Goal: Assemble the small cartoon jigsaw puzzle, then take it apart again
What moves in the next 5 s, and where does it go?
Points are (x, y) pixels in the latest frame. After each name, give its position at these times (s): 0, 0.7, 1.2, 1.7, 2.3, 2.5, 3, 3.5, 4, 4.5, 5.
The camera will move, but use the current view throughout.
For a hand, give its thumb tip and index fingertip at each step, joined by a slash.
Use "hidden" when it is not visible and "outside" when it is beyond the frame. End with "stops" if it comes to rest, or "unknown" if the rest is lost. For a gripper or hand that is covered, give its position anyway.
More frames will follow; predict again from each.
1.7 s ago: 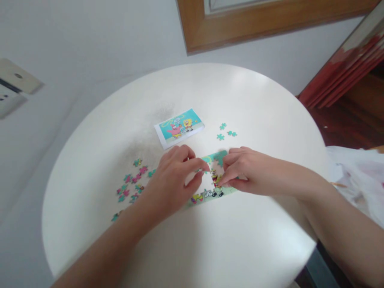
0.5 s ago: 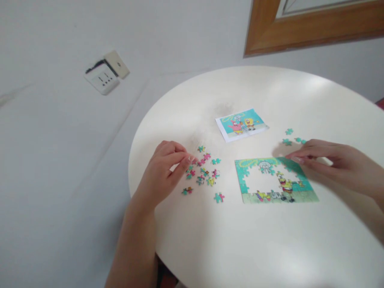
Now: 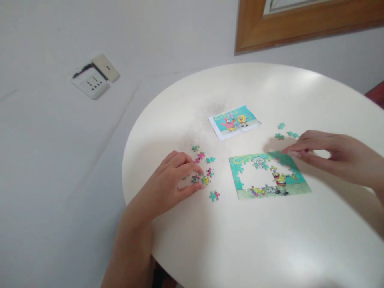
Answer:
yellow jigsaw piece: (206, 180) (206, 180) (206, 180) (206, 180) (206, 180) (206, 180) (206, 181) (207, 181) (268, 152) (283, 160) (281, 164)
left hand: (201, 184)/(202, 176) (201, 184)/(205, 180) (190, 173)/(198, 172) (188, 175)/(197, 173) (193, 178)/(199, 175) (195, 179)/(199, 176) (203, 183)/(200, 181) (203, 181)/(203, 182) (259, 157)/(257, 160) (264, 166)/(266, 165) (256, 172)/(268, 169)
right hand: (296, 156)/(285, 156) (297, 157)/(283, 157) (226, 186)/(219, 188) (211, 180)/(205, 181) (213, 180)/(207, 180) (214, 180)/(207, 179) (212, 180)/(210, 180) (216, 179)/(211, 176) (277, 155)/(279, 168) (288, 156)/(288, 163) (283, 160)/(284, 165)

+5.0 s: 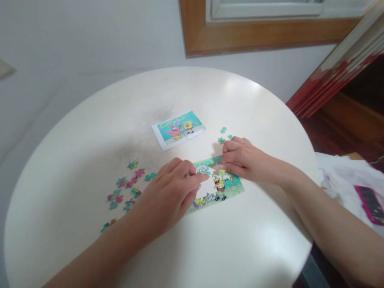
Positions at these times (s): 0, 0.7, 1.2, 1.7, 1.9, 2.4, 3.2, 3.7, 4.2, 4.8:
yellow jigsaw piece: (221, 172) (220, 174) (220, 173) (213, 177) (211, 177) (208, 172) (216, 178) stops
left hand: (196, 186)/(209, 179) (199, 192)/(218, 188) (202, 192)/(217, 188) (204, 182)/(206, 182) (202, 180)/(205, 183) (201, 179)/(204, 180) (207, 194)/(217, 188) (207, 194)/(216, 189) stops
right hand: (221, 168)/(225, 172) (221, 169)/(222, 169) (220, 167)/(223, 169) (213, 172)/(218, 178) (214, 172)/(218, 181) (214, 171)/(211, 175) (222, 171)/(223, 174) (222, 171)/(224, 172) stops

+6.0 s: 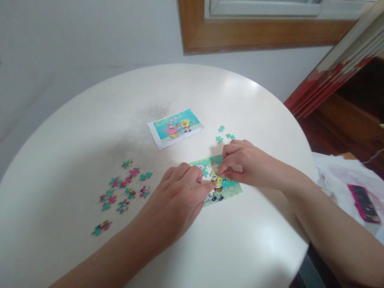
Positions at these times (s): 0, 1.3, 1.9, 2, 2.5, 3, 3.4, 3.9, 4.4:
left hand: (202, 194)/(213, 189) (110, 190)/(120, 188) (92, 188)/(101, 189) (90, 187)/(101, 187) (92, 185)/(105, 184) (123, 171)/(124, 163) (122, 164)/(123, 165) (155, 174)/(155, 171) (205, 190)/(208, 186)
right hand: (225, 173)/(219, 177) (226, 158)/(224, 158) (224, 157)/(221, 158) (224, 157)/(221, 158) (222, 158)/(221, 158) (222, 161)/(218, 162) (221, 164)/(215, 166) (220, 161)/(214, 166) (231, 179)/(220, 188)

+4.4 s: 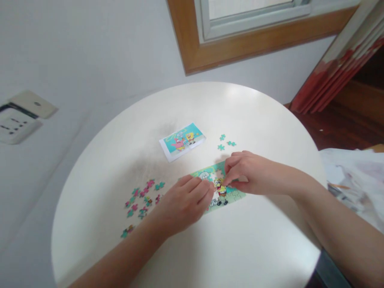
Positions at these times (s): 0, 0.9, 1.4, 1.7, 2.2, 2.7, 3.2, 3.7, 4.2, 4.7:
left hand: (210, 194)/(213, 191) (207, 190)/(209, 177) (204, 191)/(209, 177) (204, 190)/(209, 177) (204, 191)/(208, 177) (204, 190)/(209, 177) (204, 189)/(208, 177) (205, 188)/(208, 177) (205, 189)/(209, 177) (200, 193)/(212, 186)
right hand: (234, 184)/(224, 192) (225, 185)/(217, 187) (219, 190)/(215, 188) (219, 190)/(214, 188) (218, 187)/(213, 183) (219, 186)/(215, 183) (219, 188)/(212, 182) (218, 187)/(214, 182) (219, 187)/(215, 182) (231, 184)/(222, 188)

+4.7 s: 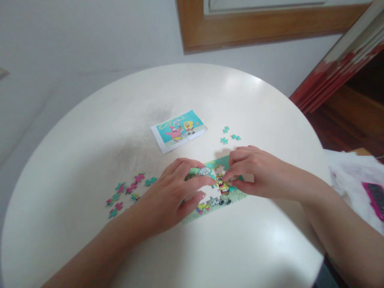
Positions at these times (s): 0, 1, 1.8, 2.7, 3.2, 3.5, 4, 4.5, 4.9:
left hand: (199, 191)/(213, 184) (197, 190)/(213, 187) (191, 184)/(210, 187) (136, 162)/(147, 155) (127, 183)/(128, 191) (128, 197)/(126, 209) (142, 205)/(147, 199) (145, 198)/(148, 198) (149, 195)/(154, 197)
right hand: (235, 183)/(225, 187) (233, 182)/(223, 184) (231, 184)/(220, 191) (240, 161)/(228, 160) (235, 169)/(231, 169) (236, 170)/(233, 168) (235, 170)/(231, 170) (235, 167)/(230, 171) (236, 166)/(230, 170)

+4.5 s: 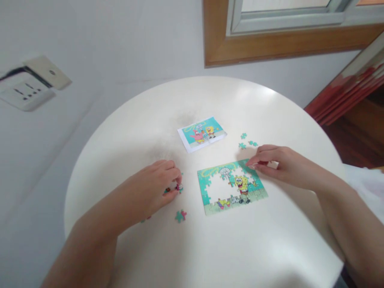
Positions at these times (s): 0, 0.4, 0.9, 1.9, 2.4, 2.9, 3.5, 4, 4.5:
left hand: (174, 188)/(176, 189) (179, 185)/(181, 188) (158, 187)/(167, 183) (152, 189)/(155, 180) (152, 194)/(165, 190) (155, 202)/(156, 199) (155, 204)/(159, 199) (159, 203)/(159, 202) (153, 180)/(159, 181)

